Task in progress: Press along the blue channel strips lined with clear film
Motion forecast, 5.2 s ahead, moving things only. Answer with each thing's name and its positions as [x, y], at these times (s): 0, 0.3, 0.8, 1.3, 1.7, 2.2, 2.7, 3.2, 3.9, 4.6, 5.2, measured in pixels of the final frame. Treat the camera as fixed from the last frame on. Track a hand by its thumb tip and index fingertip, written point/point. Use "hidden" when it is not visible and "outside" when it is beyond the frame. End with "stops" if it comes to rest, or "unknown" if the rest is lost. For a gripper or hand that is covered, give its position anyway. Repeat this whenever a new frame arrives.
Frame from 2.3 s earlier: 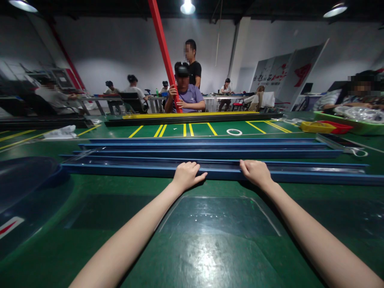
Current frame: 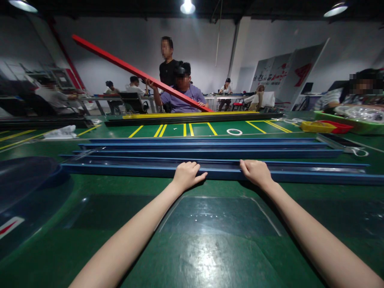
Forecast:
left hand: [206, 173]/[196, 173] [206, 173]/[196, 172] [206, 173]/[196, 173] [206, 173]/[196, 173] [206, 173]/[197, 173] [206, 173]/[196, 173] [206, 173]/[196, 173] [206, 173]/[196, 173] [206, 173]/[196, 173] [198, 165]/[195, 171] [196, 164]/[193, 171]
right hand: [240, 162]/[244, 171] [240, 162]/[244, 171] [240, 162]/[244, 171] [240, 162]/[244, 171] [240, 162]/[244, 171] [240, 162]/[244, 171] [240, 162]/[244, 171] [240, 162]/[244, 171] [236, 161]/[241, 170] [208, 161]/[212, 167] [205, 161]/[209, 167]

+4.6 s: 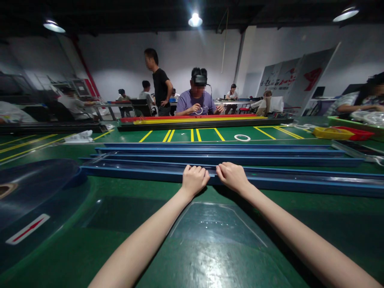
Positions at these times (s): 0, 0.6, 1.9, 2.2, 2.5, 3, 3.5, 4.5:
left hand: [207, 171]/[203, 177] [205, 170]/[202, 176] [218, 182]/[213, 176] [219, 183]/[212, 177] [218, 183]/[209, 180] stops
right hand: [217, 167]/[221, 174] [213, 167]/[218, 173] [255, 169]/[260, 180] stops

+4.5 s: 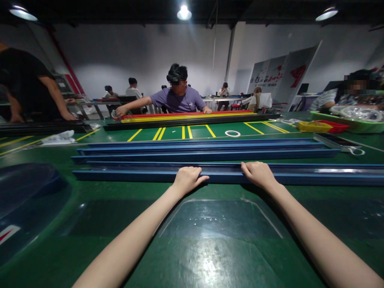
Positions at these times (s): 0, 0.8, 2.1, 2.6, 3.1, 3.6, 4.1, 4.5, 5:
left hand: [208, 178]/[197, 177] [208, 178]/[200, 176] [195, 181]/[186, 175] [214, 185]/[206, 178] [197, 181]/[192, 175] [197, 182]/[191, 177] [197, 181]/[190, 178] stops
right hand: [241, 164]/[246, 174] [230, 164]/[234, 172] [212, 165]/[217, 172] [235, 167]/[241, 175] [232, 168]/[240, 177] [218, 166]/[225, 176] [222, 167]/[227, 176] [221, 170]/[224, 176] [218, 173]/[219, 176]

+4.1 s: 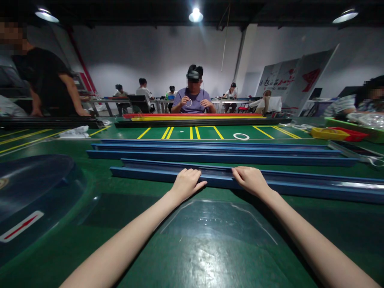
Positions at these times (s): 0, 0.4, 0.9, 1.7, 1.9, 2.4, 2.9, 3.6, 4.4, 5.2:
right hand: [232, 170]/[236, 179] [231, 173]/[233, 179] [228, 175]/[228, 178] [228, 176]/[232, 181] stops

